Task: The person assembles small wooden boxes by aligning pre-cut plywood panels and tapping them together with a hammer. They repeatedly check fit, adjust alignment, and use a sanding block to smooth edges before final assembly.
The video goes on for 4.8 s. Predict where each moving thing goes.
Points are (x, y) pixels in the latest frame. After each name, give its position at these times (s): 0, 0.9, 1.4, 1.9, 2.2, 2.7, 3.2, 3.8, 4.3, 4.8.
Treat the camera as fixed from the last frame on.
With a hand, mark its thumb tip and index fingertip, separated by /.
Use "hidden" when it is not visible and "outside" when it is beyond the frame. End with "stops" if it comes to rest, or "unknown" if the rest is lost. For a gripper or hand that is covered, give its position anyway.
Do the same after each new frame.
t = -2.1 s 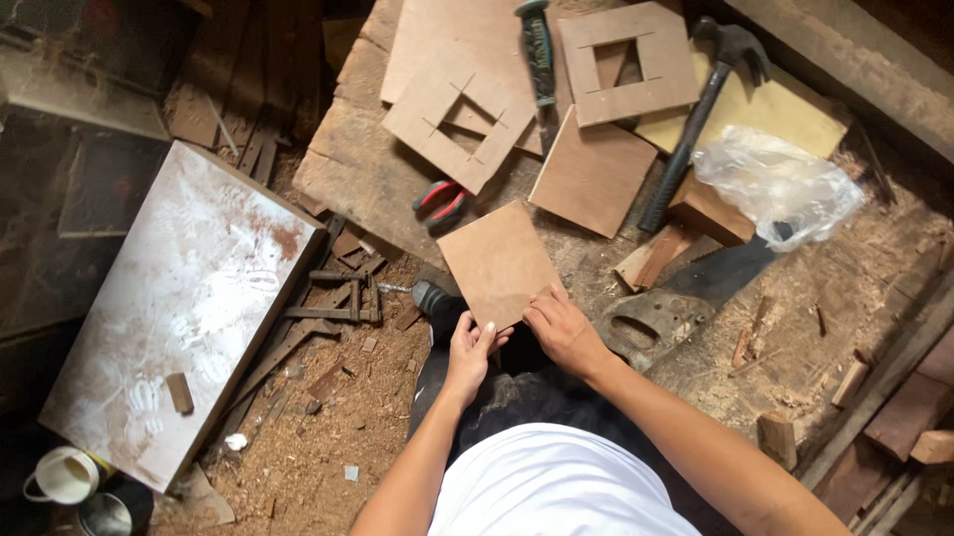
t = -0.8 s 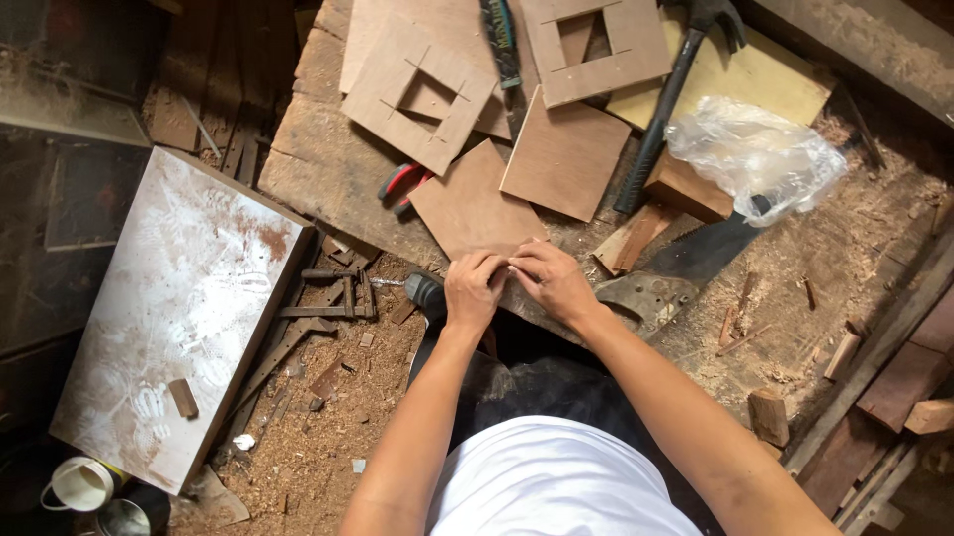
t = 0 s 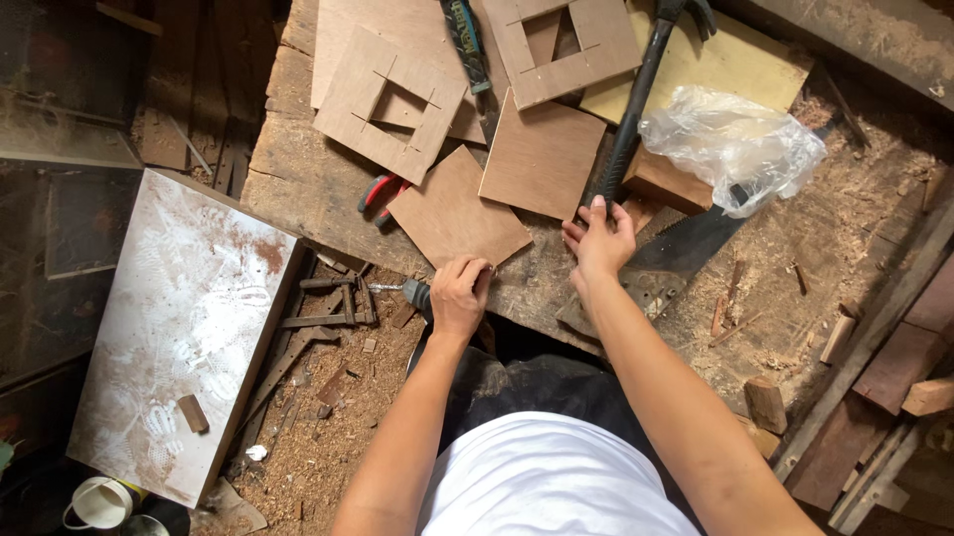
black claw hammer: (639, 92) (625, 155) (640, 200) (564, 313) (552, 354) (535, 375) (534, 378) (539, 397) (555, 387) (550, 390)
left hand: (489, 270)/(484, 264) (488, 271)/(485, 265) (489, 274)/(485, 272) (487, 278)/(485, 277) (488, 280)/(486, 278) (480, 290)/(489, 278) (486, 286)/(488, 280) (481, 285)/(489, 276) (490, 282)/(489, 281) (490, 284)/(488, 284)
right hand: (598, 201)/(601, 203) (561, 210)/(564, 200) (619, 225)/(607, 243) (558, 351)/(561, 345) (550, 377)/(562, 367) (534, 392)/(546, 380) (533, 389)/(546, 371) (506, 363)/(524, 359) (535, 356)/(542, 341) (528, 357)/(535, 339)

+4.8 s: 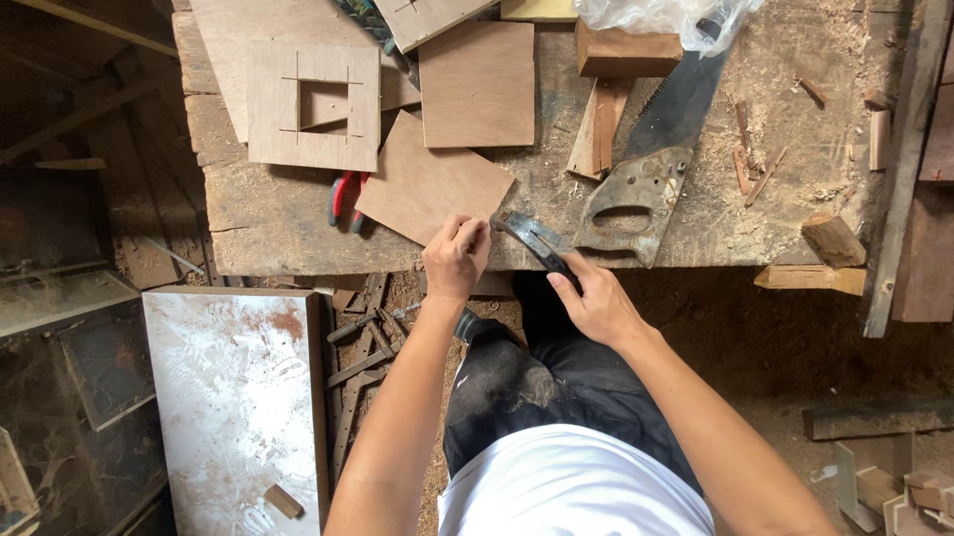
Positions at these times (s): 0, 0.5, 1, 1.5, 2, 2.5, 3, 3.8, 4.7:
square plywood panel with a nail: (435, 185) (434, 182) (435, 185) (470, 210) (461, 204) (462, 203) (466, 201) (461, 203) (470, 218)
black claw hammer: (571, 274) (558, 278) (562, 277) (595, 283) (599, 289) (577, 306) (597, 289) (585, 289) (610, 274)
left hand: (484, 226)/(481, 225) (484, 232)/(482, 221) (482, 229)/(479, 225) (512, 252)/(506, 252) (505, 236)/(496, 221) (493, 236)/(486, 204) (511, 257)/(485, 202) (515, 264)/(485, 197) (490, 265)/(476, 226)
right hand: (552, 275)/(554, 258) (541, 283)/(545, 267) (545, 280)/(553, 261) (585, 289)/(590, 274) (587, 295)/(591, 277) (565, 304)/(567, 280) (586, 290)/(593, 275) (572, 288)/(582, 277) (597, 275)/(594, 269)

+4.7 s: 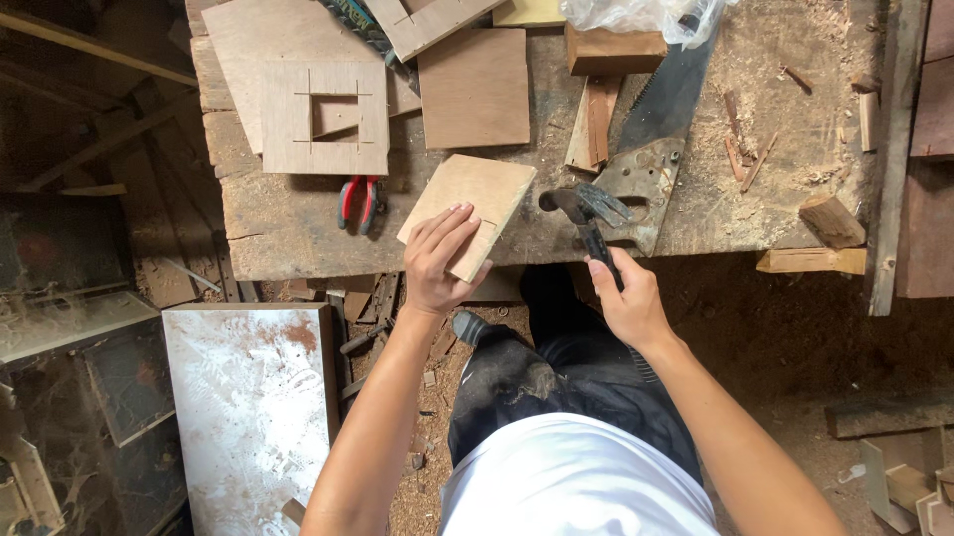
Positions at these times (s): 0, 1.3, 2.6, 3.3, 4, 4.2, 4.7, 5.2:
square plywood panel with a nail: (467, 214) (467, 199) (468, 198) (467, 202) (468, 203) (468, 202) (453, 189) (458, 189)
black claw hammer: (605, 264) (594, 279) (587, 294) (588, 268) (593, 269) (611, 270) (612, 258) (604, 252)
left hand: (488, 258)/(472, 222) (498, 264)/(488, 197) (511, 265)/(487, 200) (513, 261)/(488, 198) (511, 273)/(486, 201) (512, 271)/(489, 207) (421, 219)/(429, 194) (423, 221)/(433, 197)
right hand: (593, 264)/(590, 260) (558, 282)/(565, 259) (564, 296)/(565, 275) (574, 263)/(582, 251) (582, 261)/(591, 247) (602, 264)/(608, 255) (601, 255)/(602, 255) (597, 254)/(596, 255)

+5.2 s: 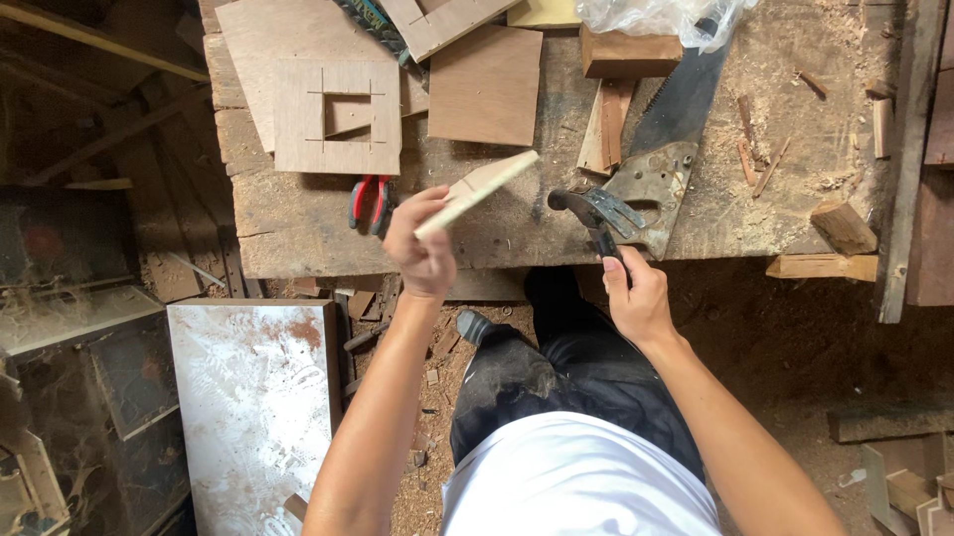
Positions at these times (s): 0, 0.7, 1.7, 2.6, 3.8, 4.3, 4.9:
square plywood panel with a nail: (470, 194) (495, 210) (496, 202) (496, 202) (447, 188) (431, 174) (410, 170)
black claw hammer: (613, 258) (622, 280) (613, 307) (687, 318) hidden hidden hidden
left hand: (435, 225)/(443, 200) (528, 270)/(521, 221) (531, 285)/(509, 207) (494, 243)/(491, 218) (442, 213)/(430, 203) (425, 198)/(411, 188) (396, 185)/(393, 180)
right hand: (605, 260)/(605, 260) (614, 279)/(616, 263) (593, 298)/(602, 284) (625, 286)/(627, 271) (578, 176)/(587, 194) (533, 137)/(533, 130) (500, 92)/(502, 93)

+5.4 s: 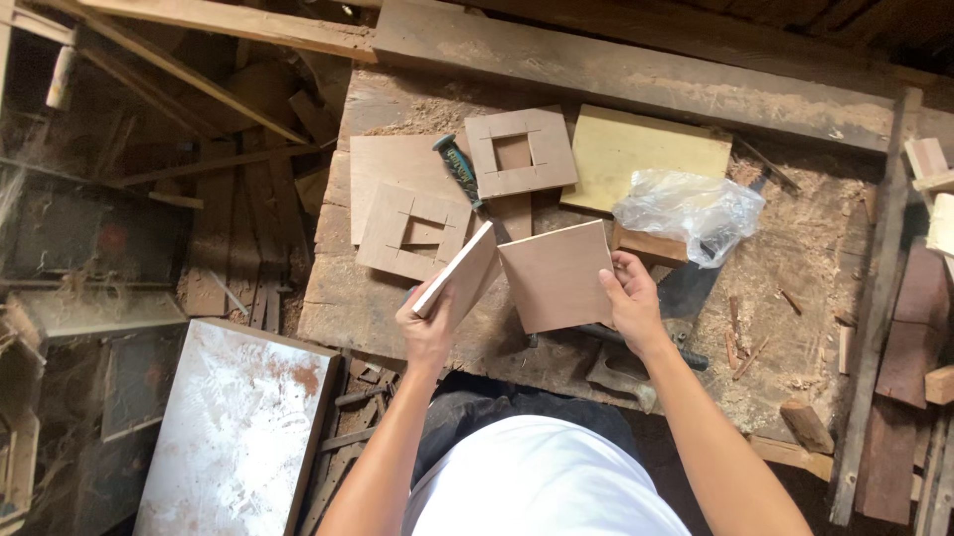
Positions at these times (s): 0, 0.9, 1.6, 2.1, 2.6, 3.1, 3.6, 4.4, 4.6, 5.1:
square plywood panel with a nail: (464, 277) (486, 280) (484, 279) (488, 273) (492, 275) (496, 281) (497, 278) (503, 284) (504, 289) (498, 296)
plain square plywood panel: (559, 277) (527, 319) (526, 318) (531, 319) (530, 319) (538, 318) (539, 320) (546, 317) stops
left hand: (451, 290)/(451, 280) (449, 306)/(475, 282) (466, 307)/(477, 279) (465, 304)/(474, 276) (468, 308)/(480, 280) (493, 331)/(486, 280) (486, 303)/(494, 275) (481, 311)/(501, 286) (487, 281)/(500, 284) (514, 284)/(501, 297)
right hand: (603, 271)/(604, 255) (556, 283)/(548, 275) (554, 282)/(546, 274) (559, 282)/(550, 273) (558, 283)/(550, 274) (566, 280)/(557, 273) (568, 281)/(558, 272) (571, 277)/(562, 268) (569, 277)/(558, 270) (563, 279)/(555, 273)

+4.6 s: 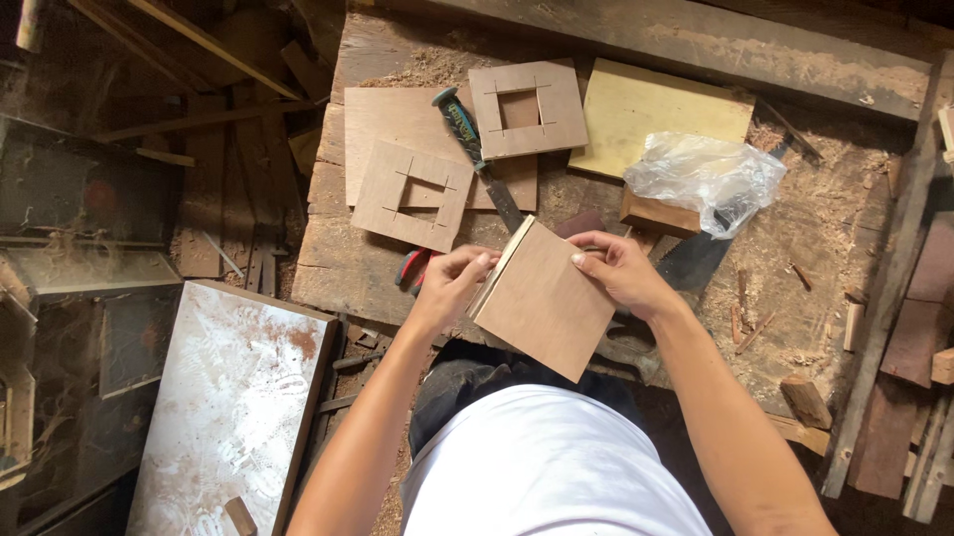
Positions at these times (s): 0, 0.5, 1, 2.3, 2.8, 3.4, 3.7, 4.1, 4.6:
square plywood panel with a nail: (501, 268) (495, 276) (490, 280) (502, 283) (519, 296) stops
plain square plywood panel: (547, 299) (546, 302) (548, 301) (566, 279) (585, 297) stops
left hand: (484, 259)/(498, 262) (512, 264)/(498, 277) (513, 248)/(502, 243) (518, 224)/(515, 240) (522, 221)/(525, 243) (515, 215)/(536, 251) stops
right hand: (571, 258)/(560, 248) (564, 260)/(556, 252) (564, 258)/(555, 245) (605, 259)/(595, 247) (623, 266)/(612, 257) stops

